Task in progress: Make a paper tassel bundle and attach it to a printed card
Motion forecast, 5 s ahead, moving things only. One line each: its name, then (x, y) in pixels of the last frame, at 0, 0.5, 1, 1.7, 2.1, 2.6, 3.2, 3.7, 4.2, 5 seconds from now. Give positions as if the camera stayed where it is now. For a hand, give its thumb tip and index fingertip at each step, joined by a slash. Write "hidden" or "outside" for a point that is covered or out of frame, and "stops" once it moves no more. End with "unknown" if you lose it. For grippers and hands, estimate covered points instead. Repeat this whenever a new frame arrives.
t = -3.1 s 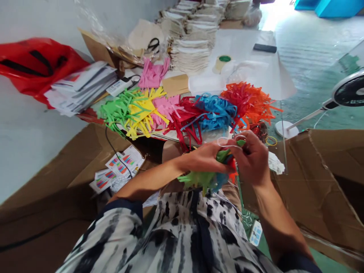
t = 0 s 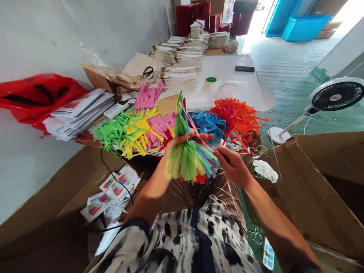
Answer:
multicolored paper tassel bundle: (187, 148) (206, 141) (200, 127) (198, 151) (197, 159) (197, 127) (203, 131) (204, 137) (210, 151) (210, 137)
white ribbon string: (209, 149) (223, 160) (214, 151) (229, 182) (189, 155) (206, 142) (202, 151) (203, 149) (224, 136) (209, 137)
left hand: (190, 136)/(190, 140) (206, 149)/(208, 145) (202, 130)/(204, 127) (201, 149)/(202, 149) (196, 160)/(196, 158) (201, 138)/(205, 134) (195, 129)/(199, 132) (197, 135)/(200, 134) (201, 149)/(208, 150) (204, 134)/(206, 135)
right hand: (213, 155)/(218, 162) (227, 163)/(230, 167) (218, 161)/(218, 168) (216, 153)/(217, 160) (211, 147)/(216, 156) (211, 149)/(213, 157) (207, 159)/(210, 166) (209, 155)/(211, 163) (234, 125)/(232, 132) (212, 153)/(213, 160)

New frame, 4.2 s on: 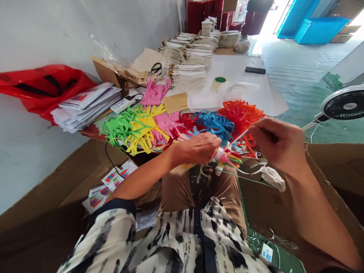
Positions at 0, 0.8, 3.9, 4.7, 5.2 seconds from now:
multicolored paper tassel bundle: (217, 155) (218, 139) hidden hidden (246, 141)
white ribbon string: (236, 140) (218, 140) hidden hidden hidden
white printed card sleeve: hidden hidden (84, 94) (65, 60) (197, 130)
left hand: (209, 152)/(215, 153) (213, 136)/(215, 137) (96, 104)/(95, 105) (23, 47)/(26, 52) (170, 124)/(172, 127)
right hand: (248, 130)/(245, 137) (221, 157)/(221, 164) unknown

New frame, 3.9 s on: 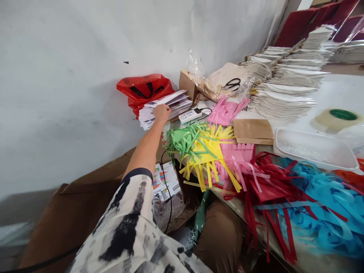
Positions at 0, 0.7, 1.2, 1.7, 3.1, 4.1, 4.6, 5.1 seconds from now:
white printed card sleeve: (166, 100) (172, 72) outside hidden outside outside outside hidden
left hand: (171, 110)/(170, 111) (150, 59)/(150, 64) (310, 219)/(288, 205) outside outside outside outside unknown

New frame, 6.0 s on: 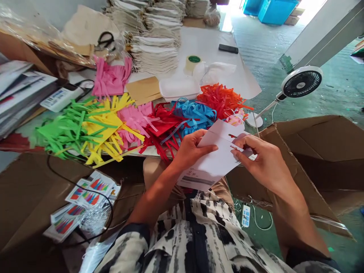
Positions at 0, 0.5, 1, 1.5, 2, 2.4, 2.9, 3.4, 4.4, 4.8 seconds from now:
white printed card sleeve: (215, 155) (222, 151) (227, 163) (230, 161) (231, 159) (231, 161) (221, 163) (226, 165) (219, 171) (215, 154)
left hand: (222, 149)/(214, 140) (219, 150)/(213, 147) (227, 160)/(222, 146) (231, 165)/(223, 162) (234, 168)/(226, 164) (231, 167)/(224, 163) (209, 148)/(217, 134) (223, 163)/(230, 158) (216, 150)/(210, 132) (211, 141)/(203, 122)
right hand: (233, 150)/(234, 148) (238, 143)/(240, 138) (238, 144)/(240, 145) (236, 146)/(240, 145) (235, 150)/(239, 150) (234, 151)/(238, 151) (237, 155)/(243, 154) (236, 158)/(237, 157) (242, 140)/(245, 121) (238, 148)/(237, 132)

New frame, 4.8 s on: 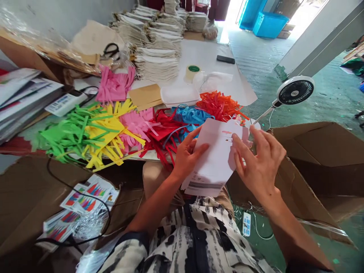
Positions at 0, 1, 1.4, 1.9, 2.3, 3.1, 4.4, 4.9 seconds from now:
white printed card sleeve: (214, 158) (212, 164) (212, 160) (208, 165) (210, 163) (215, 164) (217, 179) (215, 183)
left hand: (210, 145)/(203, 127) (191, 135)/(191, 149) (187, 143)/(191, 155) (179, 151)/(184, 152) unknown
right hand: (236, 152)/(234, 137) (229, 151)/(239, 129) (233, 155)/(235, 140) (230, 153)/(227, 144) (228, 156)/(237, 143) (237, 158)/(242, 153) (239, 160)/(243, 156) (235, 163)/(235, 151)

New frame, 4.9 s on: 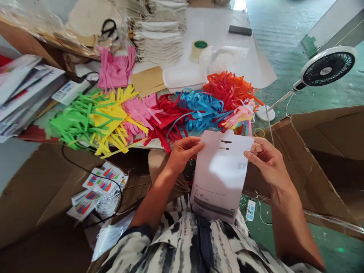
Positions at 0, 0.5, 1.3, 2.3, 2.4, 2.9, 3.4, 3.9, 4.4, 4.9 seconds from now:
white printed card sleeve: (221, 174) (218, 183) (222, 188) (221, 187) (222, 188) (220, 188) stops
left hand: (204, 145)/(202, 142) (206, 151)/(207, 150) (221, 150)/(220, 144) (223, 179)/(222, 165) (222, 180)/(221, 168) (223, 187)/(222, 172) (215, 180)/(216, 165) (216, 184)/(218, 168) (220, 186)/(220, 171) (219, 185)/(221, 172)
right hand: (244, 154)/(244, 140) (242, 157)/(238, 156) (232, 167)/(227, 149) (234, 164)/(225, 158) (234, 165)/(224, 159) (235, 167)/(225, 160) (230, 163)/(223, 148) (229, 159)/(226, 151) (228, 163)/(224, 153) (229, 165)/(223, 154)

